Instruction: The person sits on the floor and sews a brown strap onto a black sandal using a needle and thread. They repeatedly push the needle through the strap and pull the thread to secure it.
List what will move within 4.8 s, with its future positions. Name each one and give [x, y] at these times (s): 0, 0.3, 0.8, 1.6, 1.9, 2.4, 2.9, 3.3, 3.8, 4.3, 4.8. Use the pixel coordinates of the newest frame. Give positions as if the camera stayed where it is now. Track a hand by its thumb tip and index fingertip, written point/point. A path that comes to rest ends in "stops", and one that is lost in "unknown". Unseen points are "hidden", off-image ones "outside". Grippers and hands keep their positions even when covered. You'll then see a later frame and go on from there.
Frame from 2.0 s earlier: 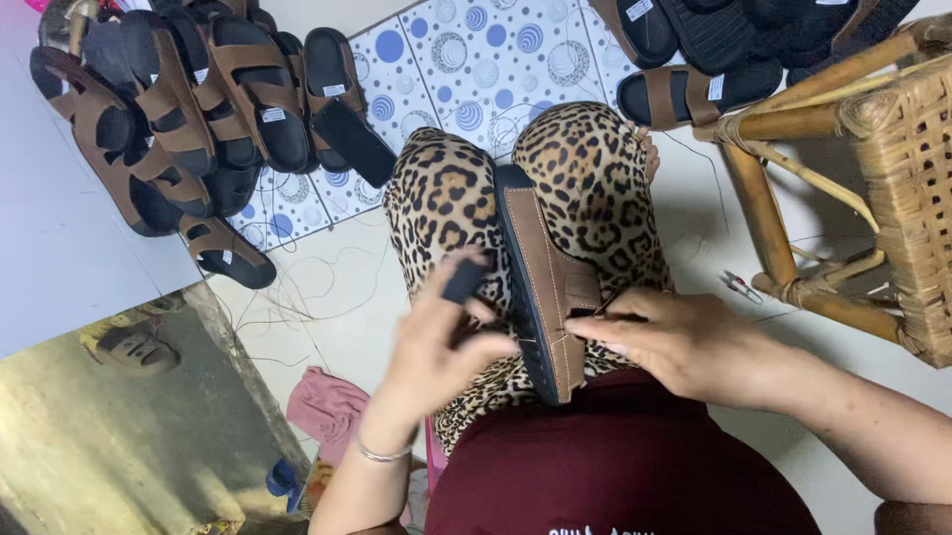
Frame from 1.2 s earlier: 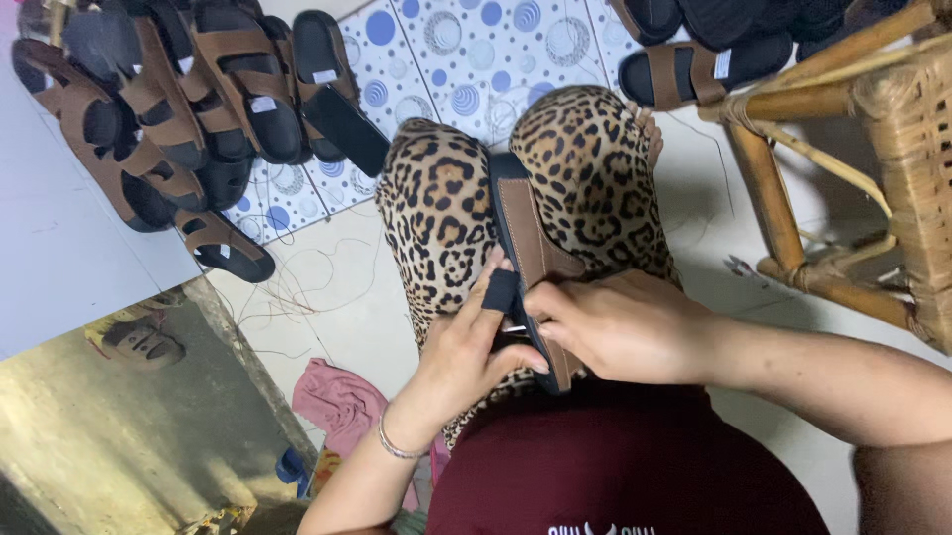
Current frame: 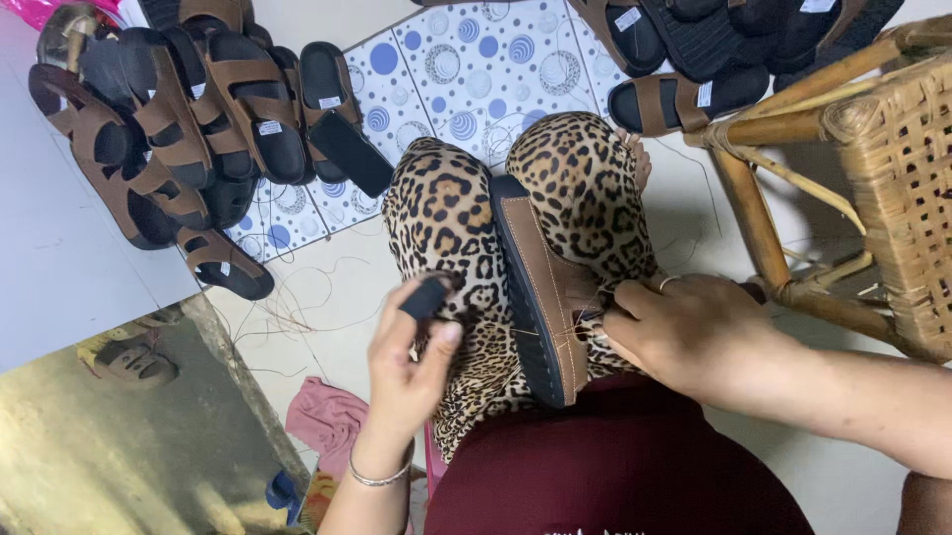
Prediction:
sewing awl needle: [604, 302] hidden hidden hidden [572, 321] [552, 321] [558, 329] [631, 305] [592, 305] [671, 262] [650, 310]
brown sewing thread: [571, 327] [561, 334] [506, 295] [518, 335] [517, 336] [517, 336] [522, 344] [572, 325] [575, 318] [555, 322] [598, 290]
left hand: [453, 322]/[444, 279] [490, 349]/[493, 344] [468, 282]/[499, 256] [300, 249]/[275, 268] [536, 375]/[498, 347] [545, 360]/[510, 271] [496, 345]/[498, 337] [450, 310]/[418, 271] [587, 349]/[580, 368] [510, 369]/[498, 408] [355, 225]/[383, 212]
right hand: [614, 330]/[627, 335] [588, 310]/[603, 329] [623, 354]/[603, 297] [681, 242]/[666, 190] [610, 341]/[565, 322] [571, 331]/[551, 313] [561, 341]/[533, 305] [621, 326]/[596, 308] [590, 294]/[574, 316] [647, 270]/[633, 252] [604, 324]/[594, 324]

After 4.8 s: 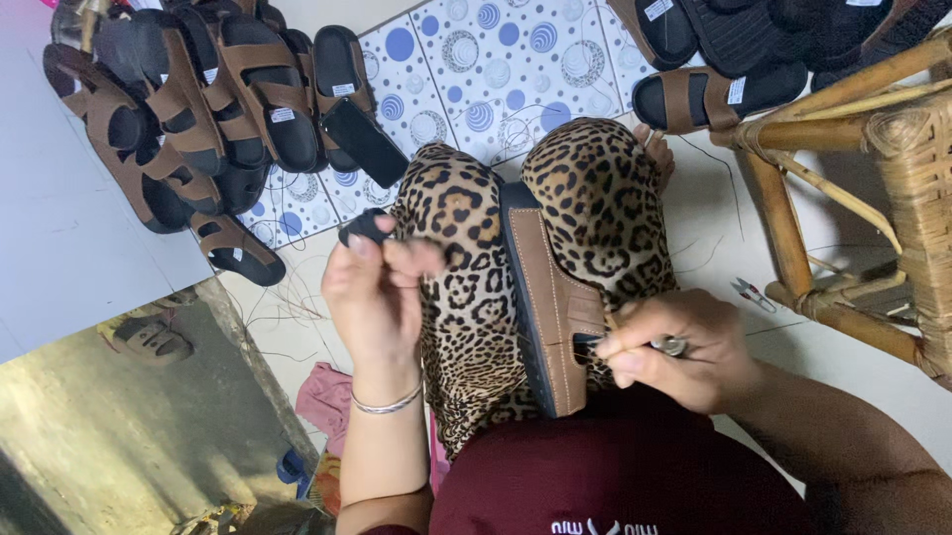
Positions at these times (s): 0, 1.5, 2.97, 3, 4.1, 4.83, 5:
sewing awl needle: [660, 345] [558, 334] [582, 333] [582, 332] [681, 302] [615, 307] [603, 330]
brown sewing thread: [607, 318] [520, 344] [520, 344] [520, 344] [577, 325] [569, 327] [522, 343]
left hand: [358, 237]/[388, 224] [551, 371]/[522, 280] [542, 376]/[509, 334] [542, 375]/[509, 335] [512, 336]/[486, 348] [577, 366]/[547, 365] [518, 421]/[510, 419]
right hand: [611, 355]/[601, 355] [574, 335]/[548, 330] [607, 340]/[564, 328] [607, 338]/[564, 328] [701, 309]/[648, 275] [584, 327]/[579, 339] [561, 352]/[534, 346]

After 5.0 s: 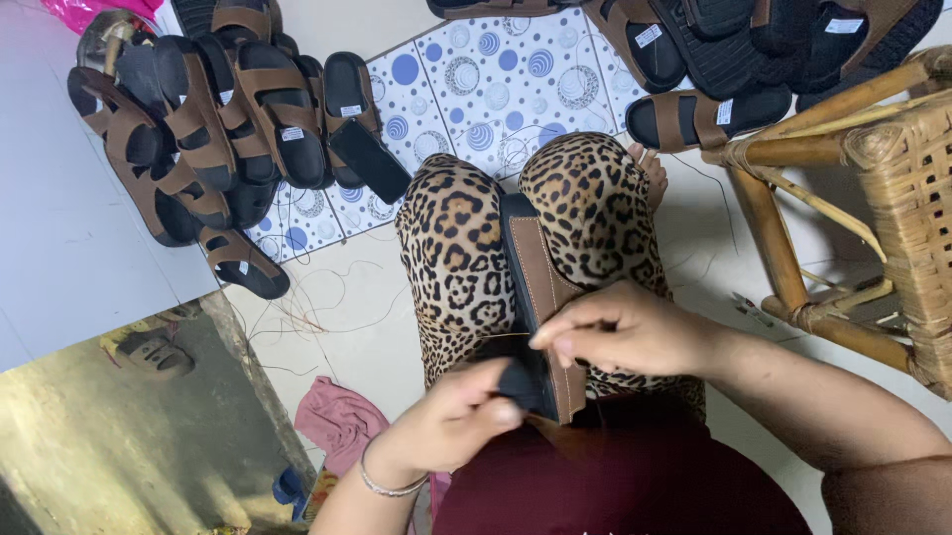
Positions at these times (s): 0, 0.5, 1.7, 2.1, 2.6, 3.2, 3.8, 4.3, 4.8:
sewing awl needle: [598, 325] [646, 282] [578, 309] [579, 312] [563, 316] [660, 307] [641, 268] [606, 317] [608, 320]
brown sewing thread: [521, 337] [563, 327] [517, 333] [517, 333] [506, 329] [570, 311] [579, 306] [559, 406] [554, 407]
left hand: [516, 409]/[508, 411] [497, 378]/[522, 392] [534, 370]/[495, 263] [542, 362]/[519, 314] [490, 332]/[479, 337] [464, 313]/[457, 313] [576, 356]/[548, 352] [531, 401]/[504, 404] [507, 391]/[480, 397]
right hand: [558, 348]/[532, 342] [626, 307]/[617, 296] [600, 337]/[559, 315] [630, 339]/[556, 319] [562, 320]/[542, 293] [635, 333]/[606, 300] [614, 269]/[604, 290] [562, 333]/[562, 325] [567, 344]/[569, 347]

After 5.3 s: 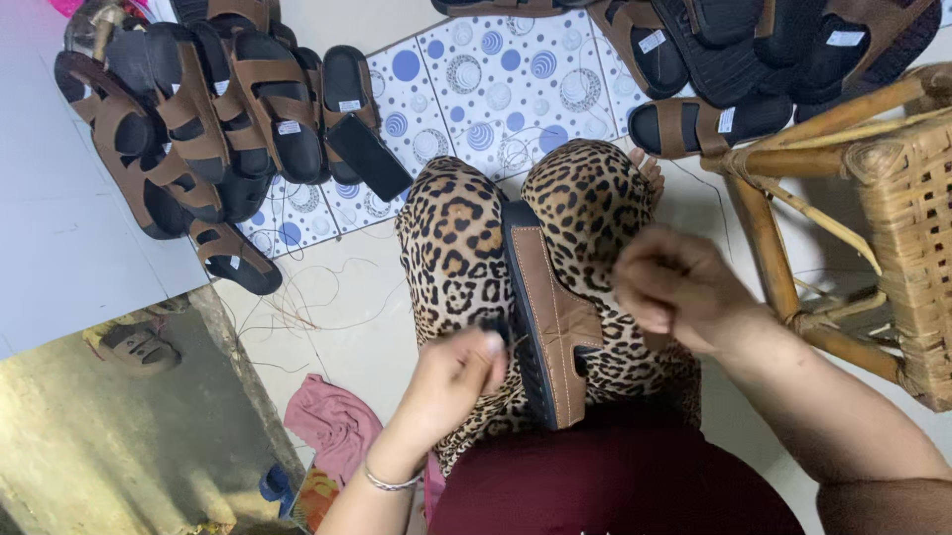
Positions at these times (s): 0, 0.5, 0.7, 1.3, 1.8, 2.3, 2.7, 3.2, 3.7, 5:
black sandal with brown strap: [546, 315] [546, 315] [546, 315] [543, 314] [542, 312] [537, 313] [545, 318] [546, 317] [511, 304] [521, 312]
sewing awl needle: [662, 270] [665, 338] [647, 281] [585, 314] [580, 311] [537, 327] [550, 332] [623, 317] hidden [574, 337]
brown sewing thread: [553, 336] [576, 328] [547, 319] [510, 336] [510, 336] [510, 336] [525, 340] [559, 338] [524, 327] [561, 393]
left hand: [491, 338]/[491, 389] [361, 248]/[392, 216] [341, 228]/[369, 227] [539, 382]/[506, 276] [539, 380]/[520, 297] [545, 375]/[499, 274] [518, 345]/[512, 345] [586, 399]/[518, 326] [536, 373]/[515, 360] [350, 204]/[377, 201]
right hand: [631, 274]/[628, 281] [616, 345]/[601, 347] [604, 276]/[592, 272] [604, 348]/[565, 322] [595, 350]/[555, 323] [549, 330]/[524, 301] [568, 340]/[538, 307] [589, 339]/[594, 354] [547, 324]/[573, 350] [540, 326]/[534, 347]

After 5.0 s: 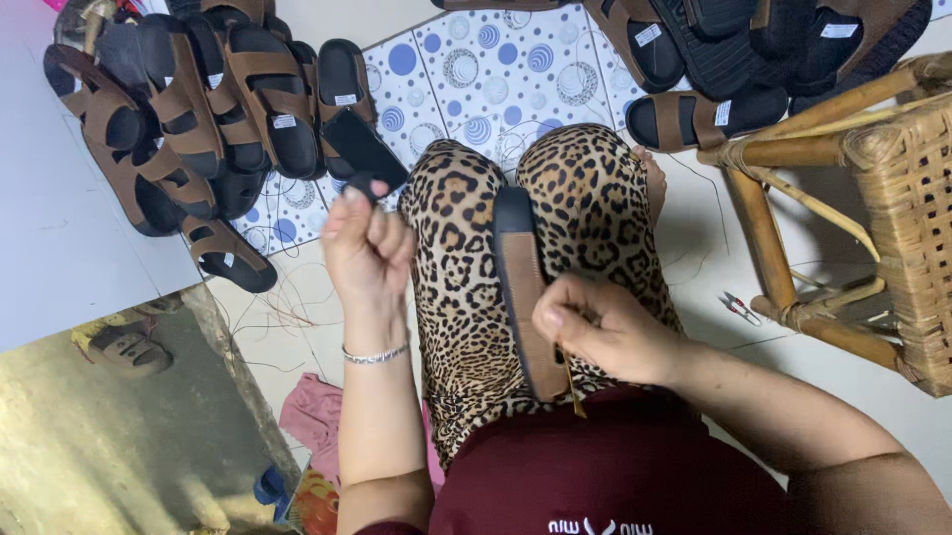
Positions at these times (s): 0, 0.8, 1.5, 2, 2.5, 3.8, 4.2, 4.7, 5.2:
black sandal with brown strap: [527, 294] [534, 290] [548, 292] [546, 287] [546, 287] [546, 287] [540, 285] [539, 282] [546, 283]
sewing awl needle: [580, 318] [556, 305] [557, 304] [698, 276] hidden [690, 217] [568, 287] [540, 285] [546, 291]
brown sewing thread: [568, 374] [513, 321] [517, 315] [552, 298] [553, 321] [550, 298] [513, 295] [513, 295] [523, 298]
left hand: [351, 189]/[379, 185] [532, 345]/[499, 240] [507, 349]/[507, 339] [482, 296]/[467, 302] [498, 312]/[501, 295] [325, 207]/[298, 216] [529, 325]/[493, 229] [535, 317]/[505, 257] [512, 306]/[507, 316]
right hand: [546, 308]/[540, 330] [593, 318]/[558, 304] [570, 309]/[555, 266] [668, 295]/[631, 252] [606, 307]/[590, 289] [651, 225]/[638, 171] [597, 307]/[558, 291] [562, 297]/[535, 265] [577, 303]/[545, 270]

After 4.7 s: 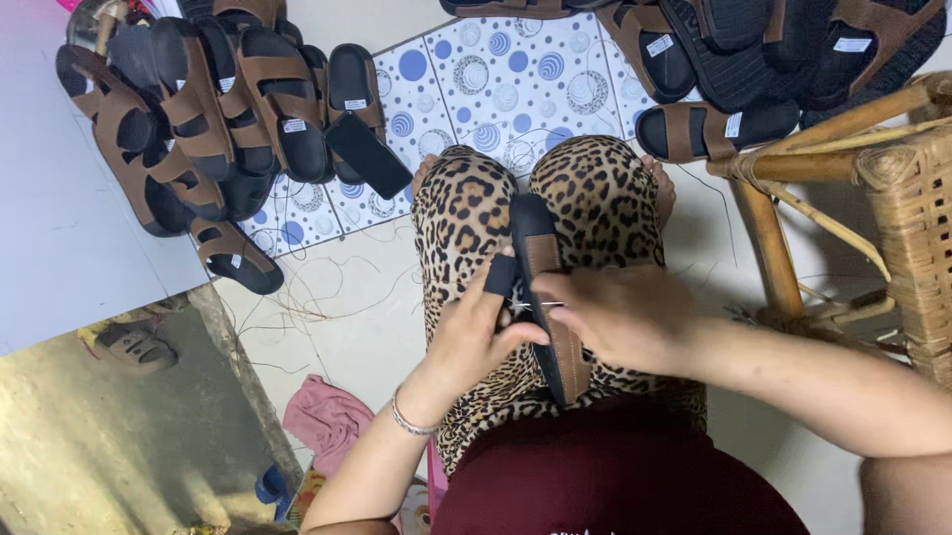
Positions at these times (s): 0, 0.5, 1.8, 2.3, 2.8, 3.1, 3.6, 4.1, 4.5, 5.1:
sewing awl needle: [547, 303] [553, 309] [671, 302] [556, 331] [672, 339] [649, 315] [620, 285] [563, 297] [553, 297] [717, 280]
brown sewing thread: [521, 309] [530, 314] [600, 312] [547, 318] [576, 342] [559, 303] [548, 309] [518, 309] [526, 304] [560, 301]
left hand: [542, 335]/[513, 274] [519, 322]/[513, 331] [589, 358]/[541, 301] [556, 360]/[514, 315] [451, 231]/[465, 273] [390, 149]/[422, 150] [441, 285]/[429, 251] [538, 332]/[511, 236] [537, 322]/[505, 311] [515, 307]/[498, 293]
right hand: [570, 316]/[543, 283] [585, 322]/[553, 289] [623, 310]/[613, 318] [570, 314]/[585, 316] [627, 363]/[617, 364] [601, 308]/[601, 325] [603, 277]/[601, 298] [609, 316]/[569, 297] [570, 299]/[547, 264] [689, 292]/[648, 250]

